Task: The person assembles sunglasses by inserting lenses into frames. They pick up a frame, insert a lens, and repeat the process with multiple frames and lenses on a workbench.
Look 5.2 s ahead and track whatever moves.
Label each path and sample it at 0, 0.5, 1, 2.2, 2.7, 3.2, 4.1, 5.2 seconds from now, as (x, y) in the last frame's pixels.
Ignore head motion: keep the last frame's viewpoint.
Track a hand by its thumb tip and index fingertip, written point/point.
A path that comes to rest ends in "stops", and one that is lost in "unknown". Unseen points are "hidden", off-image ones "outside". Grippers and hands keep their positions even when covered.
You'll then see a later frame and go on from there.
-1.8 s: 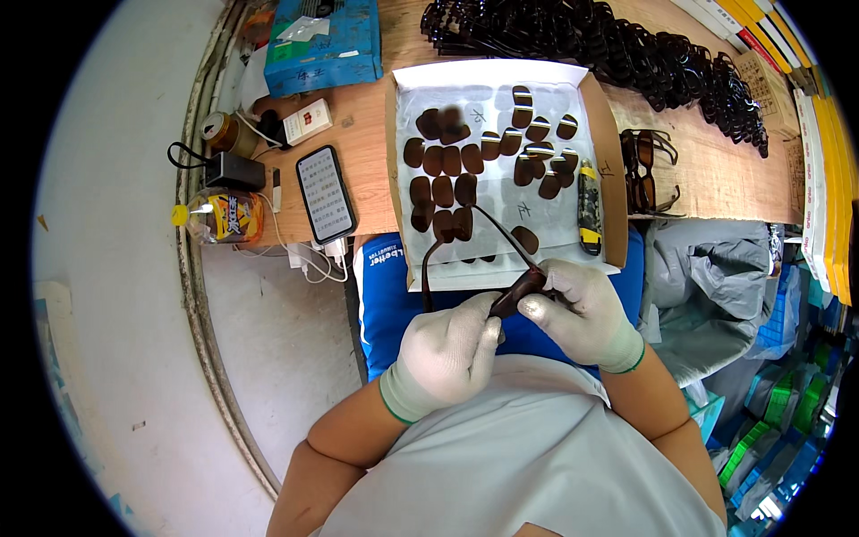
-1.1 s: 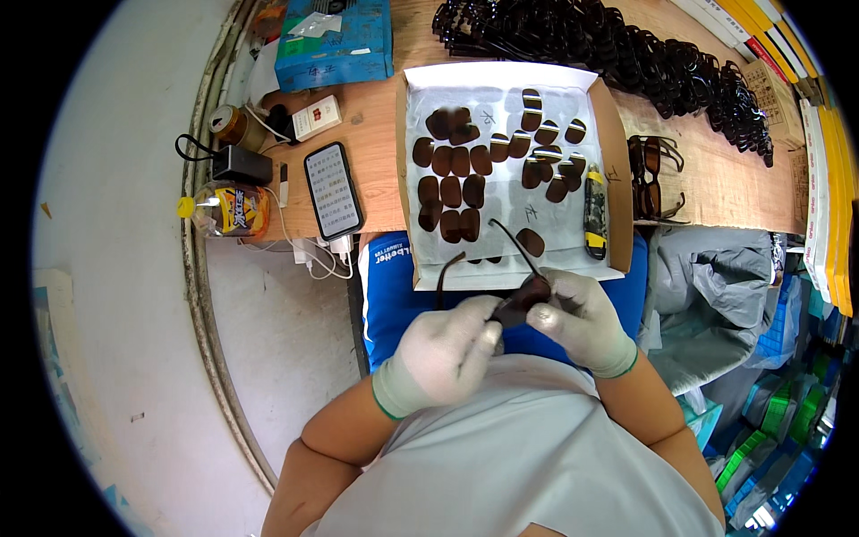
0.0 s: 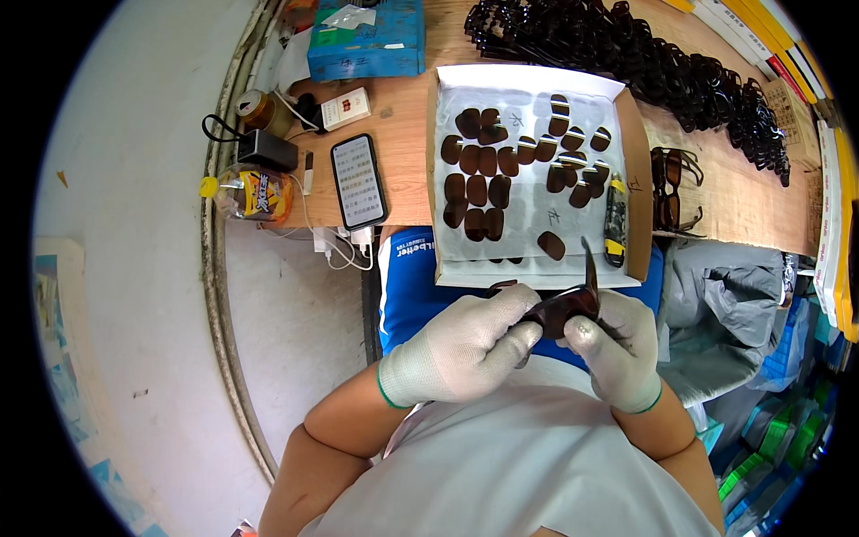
dark brown sunglasses frame: (550, 311) (546, 326) (546, 313) (624, 265) (565, 268) (542, 291) (560, 293) (545, 312)
brown tinted lens: (562, 313) (569, 322) (566, 310) (622, 301) hidden hidden hidden hidden
brown tinted lens: (493, 136) (493, 136) (493, 136) (498, 131) (553, 271) (553, 289) (572, 291) (550, 313)
left hand: (534, 331)/(540, 325) (539, 350)/(530, 330) (544, 334)/(532, 315) (485, 139)/(464, 125) (544, 287)/(539, 271) (534, 305)/(540, 288) (555, 303)/(550, 292) (533, 334)/(535, 316)
right hand: (572, 325)/(553, 315) (578, 338)/(565, 325) (565, 323)/(557, 314) (620, 318)/(612, 266) (577, 308)/(572, 254) (558, 320)/(539, 317) (578, 314)/(561, 326) (565, 332)/(556, 335)

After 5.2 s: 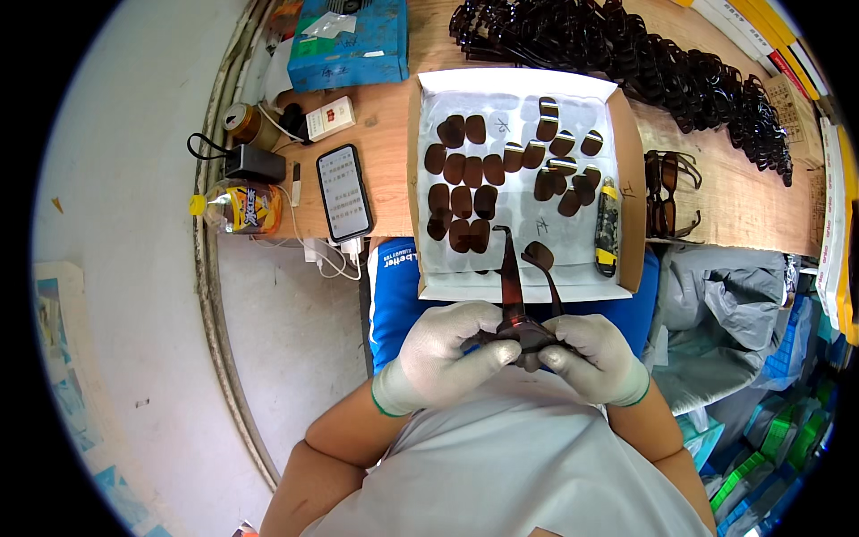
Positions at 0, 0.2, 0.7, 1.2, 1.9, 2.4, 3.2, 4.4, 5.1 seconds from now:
dark brown sunglasses frame: (525, 330) (529, 320) (522, 318) (530, 320) (555, 325) (542, 320) (527, 313) (520, 312) (519, 314)
brown tinted lens: (523, 337) (529, 324) (522, 322) (529, 324) (559, 333) (542, 324) (528, 316) (519, 308) (515, 315)
left hand: (511, 353)/(514, 334) (517, 342)/(525, 327) (513, 337)/(520, 326) (523, 337)/(533, 322) (545, 345)/(549, 337) (534, 337)/(534, 328) (528, 321)/(534, 323) (500, 319)/(499, 314) (499, 323)/(498, 320)
right hand: (545, 351)/(537, 352) (547, 344)/(536, 351) (541, 341)/(532, 347) (548, 341)/(536, 348) (566, 336)/(562, 347) (559, 331)/(546, 327) (544, 341)/(521, 335) (544, 353)/(522, 333) (536, 346)/(528, 343)

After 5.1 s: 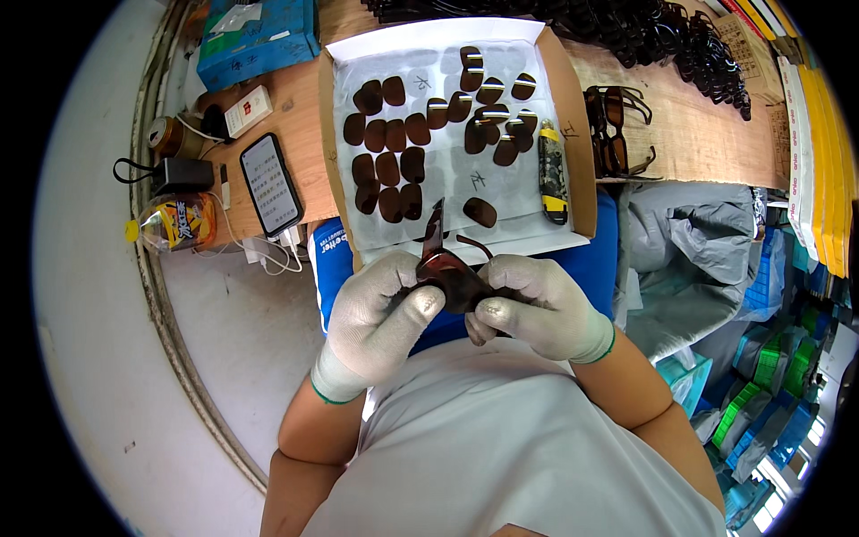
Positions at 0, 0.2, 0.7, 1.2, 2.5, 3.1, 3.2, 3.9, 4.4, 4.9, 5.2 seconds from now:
dark brown sunglasses frame: (458, 281) (453, 274) (443, 315) (444, 306) (448, 296) (454, 286) (458, 279) (643, 124) (640, 132) stops
brown tinted lens: (454, 282) (449, 274) (435, 321) (440, 309) (432, 288) (439, 277) (444, 268) hidden hidden hidden hidden
left hand: (435, 294)/(437, 291) (436, 283)/(445, 283) (426, 331)/(429, 310) (442, 328)/(448, 311) (414, 335)/(430, 280) (421, 319)/(439, 254) (426, 313)/(443, 254) (422, 194)/(427, 186) (356, 13)/(350, 16) outside/(367, 2) outside/(351, 3)
right hand: (483, 313)/(475, 311) (477, 305)/(469, 305) (471, 346)/(470, 345) (474, 336)/(469, 330) (496, 355)/(435, 294) (496, 343)/(442, 286) (498, 339)/(450, 279) (641, 144)/(647, 136) (637, 140)/(648, 121) (495, 165)/(490, 137) (489, 194)/(484, 170)

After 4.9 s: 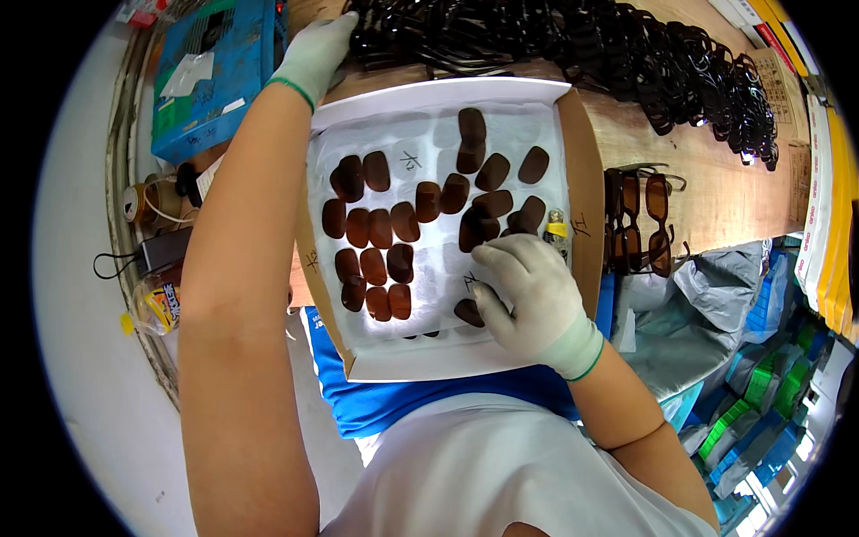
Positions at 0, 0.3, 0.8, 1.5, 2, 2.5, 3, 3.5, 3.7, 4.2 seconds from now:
dark brown sunglasses frame: hidden hidden hidden hidden (360, 378) (396, 404) (402, 427) (418, 425) (429, 427) (422, 432)
brown tinted lens: (471, 313) (469, 312) (469, 311) (467, 312) (467, 338) (490, 392) (483, 412) (487, 422) (448, 431) (409, 406)
left hand: (350, 16)/(345, 29) (351, 20)/(327, 31) (345, 30)/(319, 43) outside (363, 411)/(362, 375) (384, 434)/(379, 402) (394, 453)/(410, 418) (406, 447)/(408, 420) (422, 455)/(423, 424) (420, 456)/(424, 403)
right hand: (486, 287)/(483, 254) (479, 308)/(476, 280) (476, 323)/(475, 298) (470, 323)/(469, 302) (471, 361)/(472, 320) (490, 429)/(493, 391) (474, 448)/(486, 431) (484, 461)/(497, 439) (457, 461)/(462, 447) (450, 439)/(450, 424)

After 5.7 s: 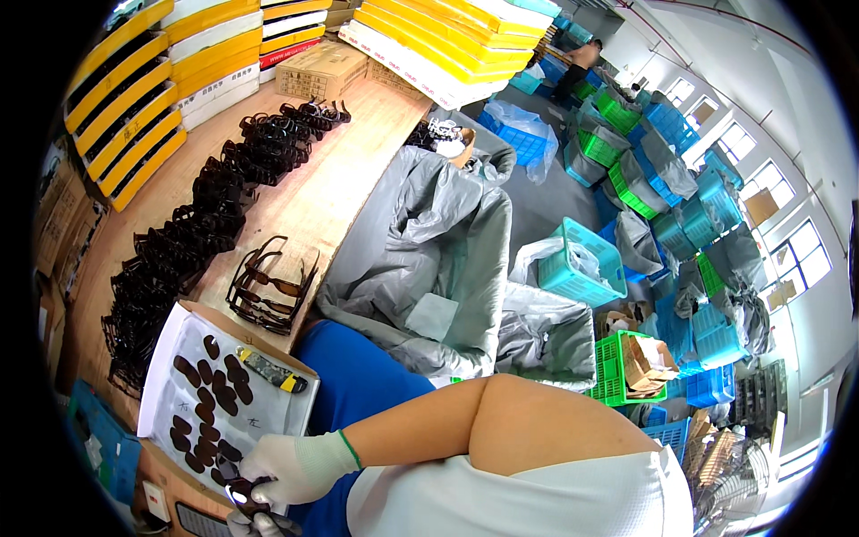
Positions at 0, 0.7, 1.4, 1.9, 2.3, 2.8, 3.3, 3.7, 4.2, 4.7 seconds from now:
dark brown sunglasses frame: (250, 498) (227, 497) (280, 468) (250, 471) (252, 472) (259, 480) (259, 488) (264, 506) (261, 491) (269, 491)
brown tinted lens: (247, 494) (277, 484) (310, 471) hidden hidden hidden hidden hidden hidden hidden
brown tinted lens: hidden hidden hidden hidden (244, 474) (251, 483) (252, 490) (253, 490) (254, 491) (262, 492)
left hand: (256, 514)/(257, 506) (248, 507)/(224, 494) (255, 460)/(235, 463) (226, 453)/(218, 448) (245, 489)/(239, 470) (250, 497)/(249, 472) (263, 505)/(251, 483) (273, 521)/(259, 501) (255, 501)/(254, 478) (257, 503)/(252, 481)
right hand: (264, 496)/(270, 488) (256, 499)/(239, 471) (329, 479)/(275, 450) (298, 483)/(243, 456) (282, 482)/(253, 466) (286, 493)/(277, 482) (282, 491)/(286, 491) (289, 503)/(290, 504) (283, 486)/(289, 489) (290, 488)/(293, 496)

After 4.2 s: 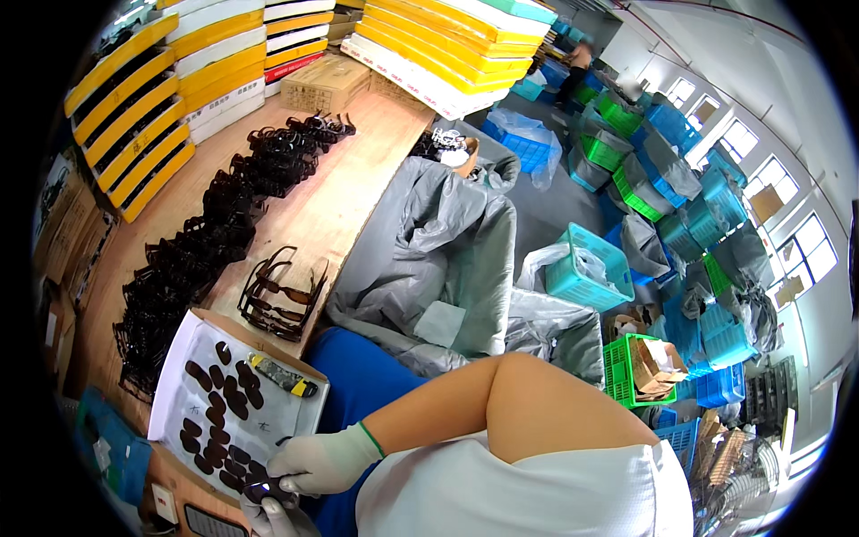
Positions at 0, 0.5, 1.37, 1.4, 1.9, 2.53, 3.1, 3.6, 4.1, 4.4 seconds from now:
dark brown sunglasses frame: (270, 491) (277, 491) (264, 503) (267, 502) (291, 489) (283, 500) (276, 497) (284, 480) (315, 503) (298, 496)
brown tinted lens: (263, 491) (271, 492) (283, 492) (284, 492) (291, 492) (281, 501) (269, 498) (282, 482) (315, 507) (299, 498)
left hand: (263, 501)/(263, 479) (266, 502)/(261, 482) (259, 496)/(258, 479) (263, 501)/(263, 486) (291, 502)/(287, 490) (283, 509)/(268, 486) (280, 502)/(260, 492) (276, 498)/(277, 483) (311, 520)/(312, 509) (300, 512)/(297, 499)
right hand: (291, 487)/(297, 490) (298, 488)/(301, 496) (287, 496)/(285, 488) (291, 498)/(289, 491) (312, 486)/(321, 492) (300, 495)/(305, 499) (294, 490)/(300, 497) (300, 482)/(311, 490) (332, 495)/(341, 497) (316, 491)/(326, 494)

